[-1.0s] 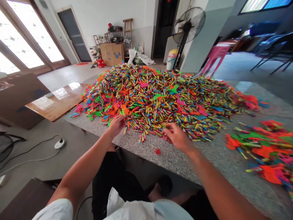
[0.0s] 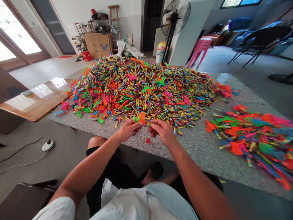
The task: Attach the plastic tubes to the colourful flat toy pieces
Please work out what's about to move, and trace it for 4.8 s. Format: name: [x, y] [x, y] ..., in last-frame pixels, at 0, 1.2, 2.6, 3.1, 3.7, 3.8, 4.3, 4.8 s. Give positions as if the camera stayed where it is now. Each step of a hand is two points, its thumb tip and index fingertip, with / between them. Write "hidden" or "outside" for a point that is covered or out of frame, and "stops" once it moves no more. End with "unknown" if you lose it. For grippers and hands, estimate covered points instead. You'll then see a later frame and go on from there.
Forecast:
orange and green flat toy piece: [141, 119] [187, 122] hidden hidden hidden hidden hidden hidden
yellow-green striped plastic tube: [149, 123] [197, 125] hidden hidden hidden hidden hidden hidden
orange flat toy piece: hidden hidden [137, 120] [142, 128] [141, 129] [141, 129] [142, 131] [149, 136]
green striped plastic tube: hidden hidden [145, 119] [145, 121] [147, 124] [146, 124] [146, 126] [156, 133]
left hand: [143, 122]/[139, 128] [137, 119]/[136, 117] [137, 120]/[136, 121] [142, 126]/[142, 128] [141, 126]/[142, 128] [141, 127]/[141, 129] [141, 129]/[142, 130] [146, 130]/[146, 128]
right hand: [151, 124]/[148, 124] [196, 122]/[198, 124] [147, 120]/[148, 119] [146, 122]/[146, 122] [149, 123]/[147, 123] [149, 122]/[147, 122] [148, 127]/[144, 124] [157, 134]/[154, 131]

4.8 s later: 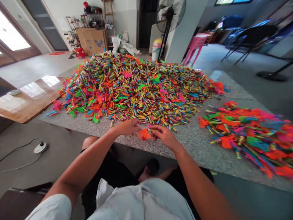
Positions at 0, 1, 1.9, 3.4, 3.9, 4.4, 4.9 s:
blue plastic tube: hidden hidden [181, 137] [158, 131] [158, 131] [159, 131] hidden
left hand: [141, 129]/[141, 127] [128, 124]/[129, 123] [167, 105]/[168, 99] [154, 125]/[146, 128] [154, 127]/[145, 131] [156, 132]/[148, 134] [135, 119]/[134, 118]
right hand: [152, 131]/[149, 129] [183, 119]/[182, 118] [181, 139]/[180, 139] [160, 132]/[157, 130] [161, 133]/[158, 130] [162, 131]/[160, 129] [233, 119]/[233, 119]

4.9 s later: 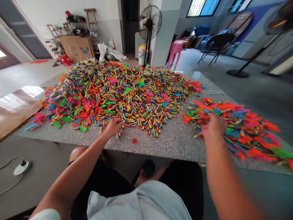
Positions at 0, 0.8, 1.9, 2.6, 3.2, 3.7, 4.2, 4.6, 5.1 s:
green and orange flat toy piece: hidden hidden [123, 105] [134, 122] [135, 126] [145, 133] hidden hidden hidden
yellow plastic tube: hidden hidden [148, 133] [143, 122] [142, 127] [152, 134] hidden hidden hidden
orange and green flat toy piece: hidden hidden hidden hidden hidden hidden hidden [118, 100] [129, 116]
left hand: [125, 123]/[124, 122] [118, 100]/[118, 98] [124, 109]/[122, 106] [135, 121]/[133, 122] [138, 124]/[135, 126] [143, 127]/[141, 128] [123, 107]/[121, 103] [119, 103]/[119, 104] [130, 121]/[127, 124]
right hand: [208, 113]/[208, 113] [156, 123]/[156, 125] [146, 133]/[147, 133] [144, 123]/[144, 122] [144, 127]/[143, 127] [155, 133]/[153, 133] unknown

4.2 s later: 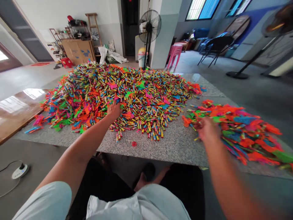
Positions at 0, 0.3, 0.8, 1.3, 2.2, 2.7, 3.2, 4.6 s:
orange and green flat toy piece: hidden [118, 102] [128, 119] [133, 122] [136, 127] [181, 116] hidden hidden
blue striped plastic tube: hidden hidden [147, 129] [141, 128] [143, 131] [190, 120] hidden hidden
left hand: [123, 110]/[121, 106] [119, 106]/[118, 107] [130, 124]/[126, 126] [137, 126]/[132, 132] [140, 131]/[133, 137] [125, 118]/[124, 116] [113, 106]/[108, 101] [123, 122]/[120, 122]

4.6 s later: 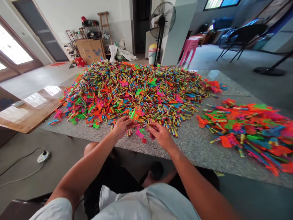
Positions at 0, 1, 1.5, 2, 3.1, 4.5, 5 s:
green and orange flat toy piece: [133, 115] [141, 121] [142, 122] [146, 126] hidden hidden hidden
yellow striped plastic tube: [149, 125] [150, 127] [151, 127] [153, 131] hidden hidden hidden
pink and green flat toy piece: [139, 133] [142, 135] [142, 134] [144, 137] [137, 130] [144, 130] [143, 131]
striped plastic tube: hidden hidden hidden hidden hidden [162, 125] [152, 126]
left hand: [134, 119]/[132, 119] [145, 126]/[142, 126] [146, 126]/[141, 127] [148, 130]/[145, 130] [139, 124]/[136, 125] [146, 133]/[144, 133] [147, 132]/[145, 130]
right hand: [148, 128]/[148, 127] [152, 127]/[151, 126] [150, 129]/[150, 127] [154, 131]/[155, 131] [167, 128]/[169, 126] [163, 124]/[163, 126] [154, 127]/[152, 126]

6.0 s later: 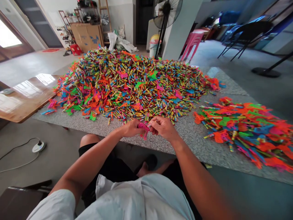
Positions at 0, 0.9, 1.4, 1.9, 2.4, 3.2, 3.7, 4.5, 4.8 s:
pink and green flat toy piece: [144, 130] [143, 131] [144, 131] [153, 131] hidden hidden hidden hidden hidden
striped plastic tube: [150, 126] [150, 127] [151, 128] [159, 128] hidden hidden hidden hidden hidden
blue and orange flat toy piece: hidden hidden hidden hidden hidden [133, 108] [145, 114] [146, 118] [188, 112]
yellow striped plastic tube: hidden hidden hidden hidden hidden [171, 126] [155, 119] [155, 119] [196, 116]
left hand: [148, 131]/[144, 136] [147, 134]/[144, 137] [147, 136]/[144, 138] [147, 130]/[148, 127] [127, 106]/[126, 101] [134, 112]/[130, 112] [148, 118]/[145, 119] [151, 122]/[148, 124] [132, 107]/[130, 106]
right hand: [150, 121]/[151, 125] [150, 124]/[152, 128] [149, 124]/[152, 129] [161, 121]/[162, 127] unknown

